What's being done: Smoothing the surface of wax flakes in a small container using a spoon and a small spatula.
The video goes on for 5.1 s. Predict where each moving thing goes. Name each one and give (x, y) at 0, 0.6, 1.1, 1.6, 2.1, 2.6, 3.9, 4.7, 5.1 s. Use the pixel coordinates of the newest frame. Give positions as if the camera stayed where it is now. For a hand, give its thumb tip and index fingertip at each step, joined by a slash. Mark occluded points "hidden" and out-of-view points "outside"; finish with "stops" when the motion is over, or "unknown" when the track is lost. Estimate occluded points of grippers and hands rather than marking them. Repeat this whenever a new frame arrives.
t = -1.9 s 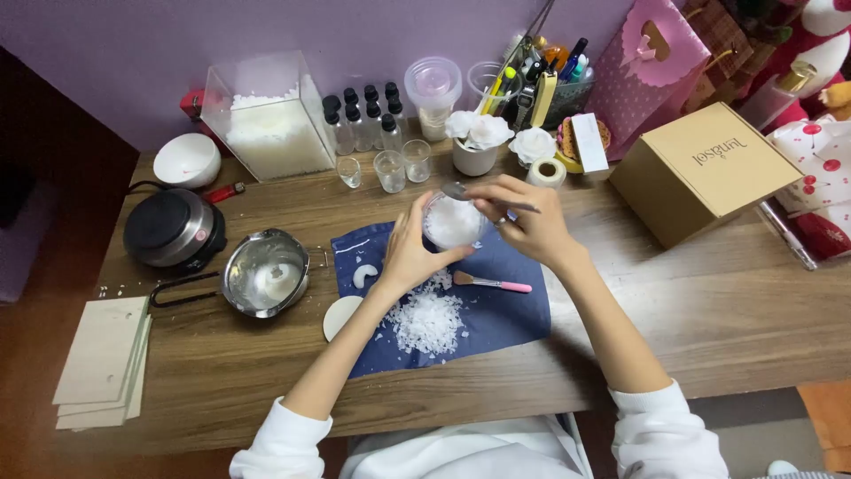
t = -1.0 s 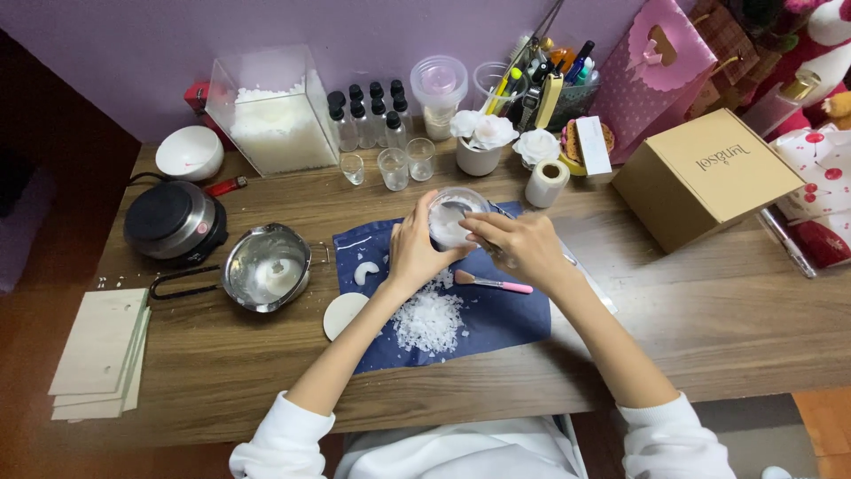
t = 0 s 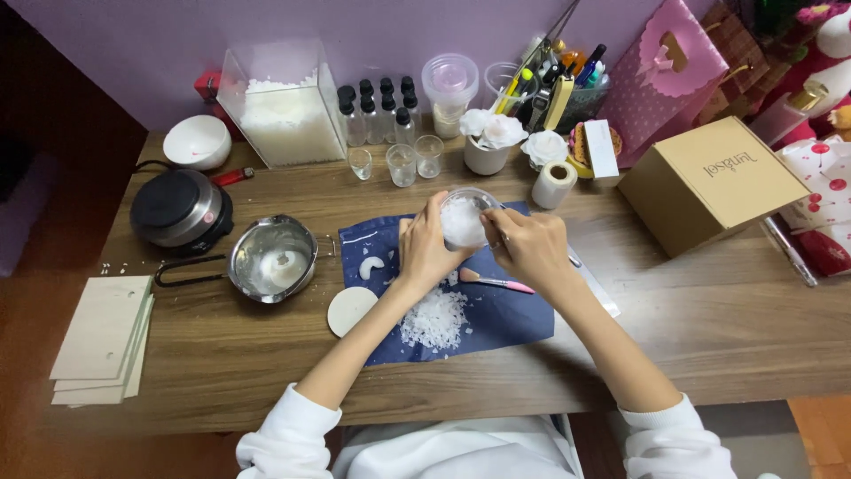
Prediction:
metal spoon: (500, 232) (517, 193) (516, 206) (513, 226) (524, 203) (512, 197) (549, 187) (537, 198) (520, 207)
left hand: (478, 248)/(448, 194) (483, 246)/(443, 195) (483, 250)/(445, 191) (470, 219)/(479, 180) (460, 202)/(470, 187) (462, 215)/(459, 180) (460, 217)/(463, 201) (464, 252)/(468, 223) (471, 247)/(457, 225)
right hand: (490, 225)/(491, 222) (500, 193)/(506, 214) (492, 201)/(491, 197) (495, 224)/(484, 225) (509, 205)/(498, 200) (504, 190)/(499, 198) (552, 179)/(533, 185) (545, 186)/(527, 196) (527, 195)/(512, 208)

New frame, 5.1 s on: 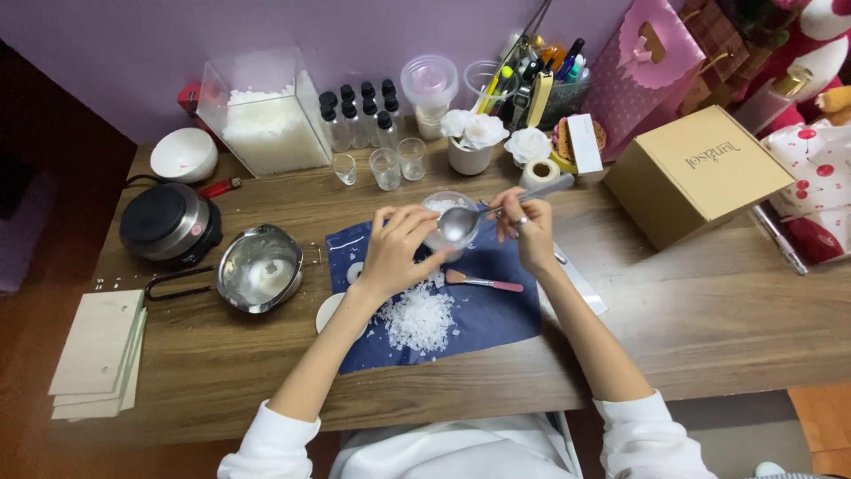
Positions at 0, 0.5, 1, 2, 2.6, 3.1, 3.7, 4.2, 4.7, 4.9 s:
metal spoon: (503, 206) (551, 207) (534, 218) (487, 292) (361, 272) (347, 273) (355, 276) (354, 280) (337, 277) (342, 276)
small pink-handled brush: (484, 282) (484, 282) (484, 282) (484, 282) (483, 280) (438, 368) (394, 345) (366, 380) (479, 275) (472, 277)
left hand: (453, 249)/(439, 228) (416, 231)/(406, 244) (458, 360)/(444, 282) (445, 316)/(434, 298) (366, 263)/(382, 278) (337, 261)/(360, 268) (350, 265)/(371, 273) (350, 270)/(370, 277) (321, 273)/(353, 272) (328, 272)/(355, 277)
right hand: (508, 194)/(495, 208) (554, 184)/(537, 215) (535, 202)/(525, 214) (481, 298)/(483, 298) (503, 287)/(502, 272) (452, 364)/(448, 354) (396, 351)/(395, 348) (369, 379)/(377, 382) (481, 263)/(490, 263) (472, 263)/(478, 266)

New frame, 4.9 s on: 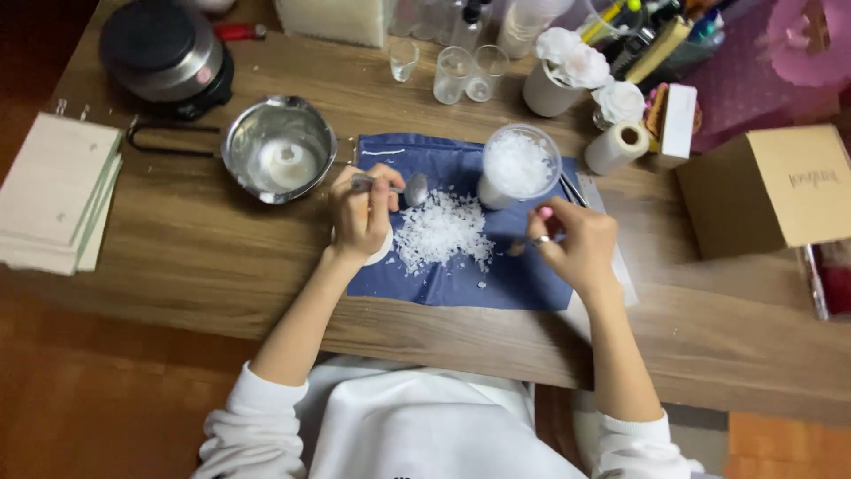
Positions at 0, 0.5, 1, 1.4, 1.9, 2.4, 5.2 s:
metal spoon: (391, 186) (390, 190) (400, 190) (409, 188) stops
small pink-handled brush: (531, 232) (531, 232) (502, 228) (499, 221) (506, 216) (483, 226) (470, 272)
left hand: (380, 177)/(401, 192) (384, 175)/(398, 199) (388, 169)/(407, 201) (395, 167)/(419, 200) (394, 165)/(419, 196) stops
right hand: (535, 216)/(539, 221) (537, 214)/(538, 221) (502, 213)/(502, 215) (502, 212)/(500, 209) (519, 214)/(513, 213) (486, 225)/(480, 222) unknown

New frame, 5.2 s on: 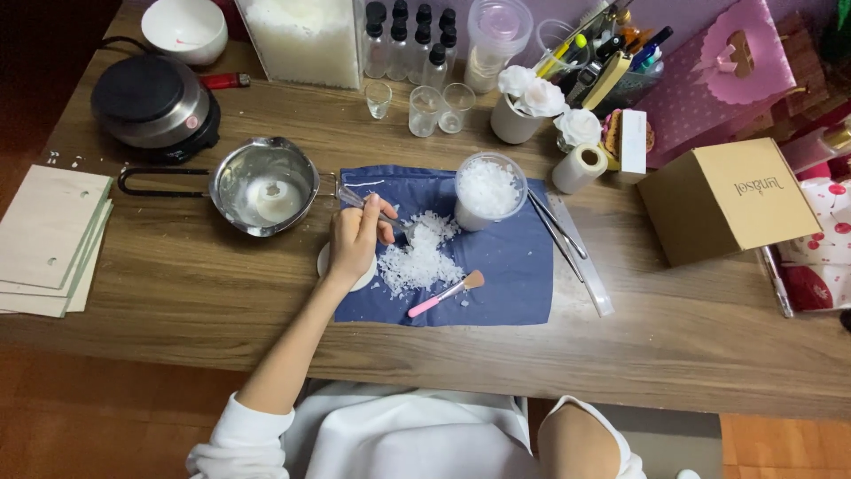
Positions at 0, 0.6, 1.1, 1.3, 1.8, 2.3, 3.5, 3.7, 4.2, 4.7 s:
metal spoon: (384, 216) (383, 217) (382, 216) (382, 216) (381, 217) (379, 214) (464, 183) (463, 182) (460, 186) (381, 180)
small pink-handled brush: (445, 294) (434, 301) (480, 263) (463, 264) (453, 253) (473, 250) (524, 205) (532, 197) (522, 200) (473, 234)
left hand: (373, 194)/(395, 223) (372, 194)/(393, 223) (370, 195)/(392, 222) (370, 195)/(392, 222) (369, 196)/(387, 220) (355, 186)/(381, 211) (464, 179)/(478, 178) (465, 184)/(478, 184) (454, 191)/(472, 187) (372, 177)/(389, 177)

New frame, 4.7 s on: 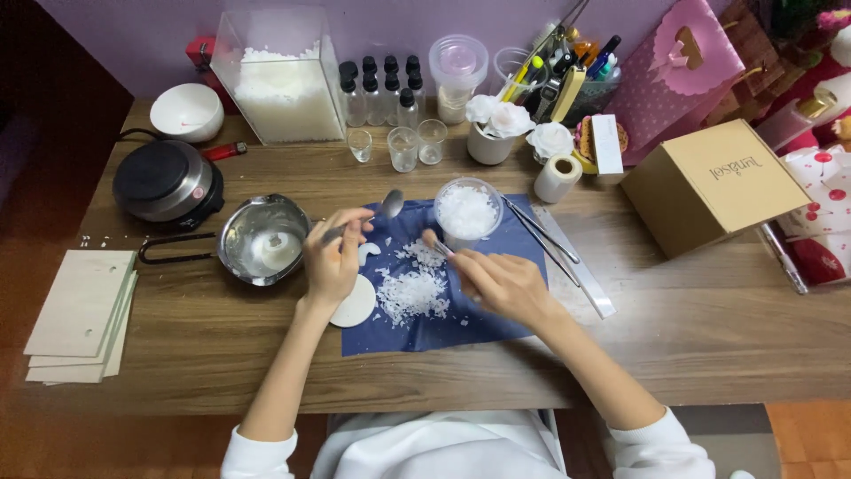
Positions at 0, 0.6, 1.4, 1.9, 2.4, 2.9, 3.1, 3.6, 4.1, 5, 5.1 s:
metal spoon: (363, 220) (374, 247) (360, 269) (377, 268) (367, 257) (381, 214) (392, 199) (422, 194) (432, 203) (432, 221) (433, 221)
small pink-handled brush: (452, 257) (439, 276) (443, 291) (431, 283) (432, 278) (469, 239) (486, 221) (497, 214) (502, 213) (508, 205) (508, 205)
left hand: (354, 218)/(371, 216) (368, 237)/(380, 248) (353, 251)/(364, 276) (367, 249)/(384, 269) (349, 235)/(372, 257) (361, 188)/(388, 214) (376, 176)/(403, 199) (410, 179)/(430, 196) (425, 199)/(440, 208) (429, 224)/(446, 222) (427, 224)/(446, 221)
right hand: (469, 266)/(456, 260) (452, 287)/(437, 275) (441, 294)/(438, 290) (431, 285)/(424, 281) (435, 283)/(427, 275) (476, 245)/(466, 238) (488, 225)/(481, 218) (493, 223)/(486, 212) (501, 219)/(494, 211) (519, 211)/(511, 205) (516, 212)/(508, 207)

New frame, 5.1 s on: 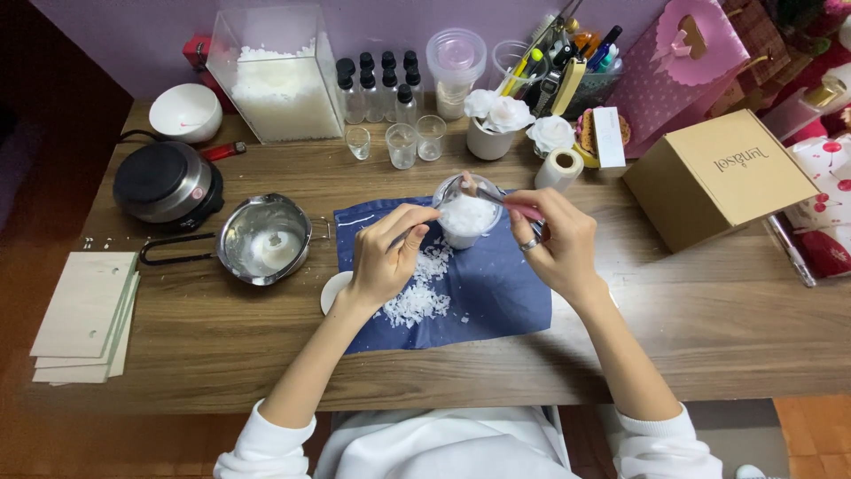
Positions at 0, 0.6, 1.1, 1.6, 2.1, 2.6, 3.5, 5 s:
metal spoon: (428, 217) (430, 215) (433, 221) (427, 225) (390, 222) (411, 267) (397, 259) (410, 235)
small pink-handled brush: (504, 200) (504, 206) (507, 203) (510, 204) (524, 226) (495, 269) (461, 267) (503, 244)
left hand: (422, 220)/(441, 216) (426, 234)/(443, 219) (432, 239)/(445, 226) (421, 242)/(437, 226) (391, 231)/(401, 224) (426, 268)/(422, 269) (406, 265)/(409, 263) (410, 232)/(416, 236)
right hand: (512, 207)/(504, 201) (511, 212)/(506, 206) (521, 210)/(512, 204) (524, 209)/(518, 202) (519, 224)/(512, 215) (491, 281)/(491, 277) (467, 277)/(457, 266) (516, 235)/(507, 206)

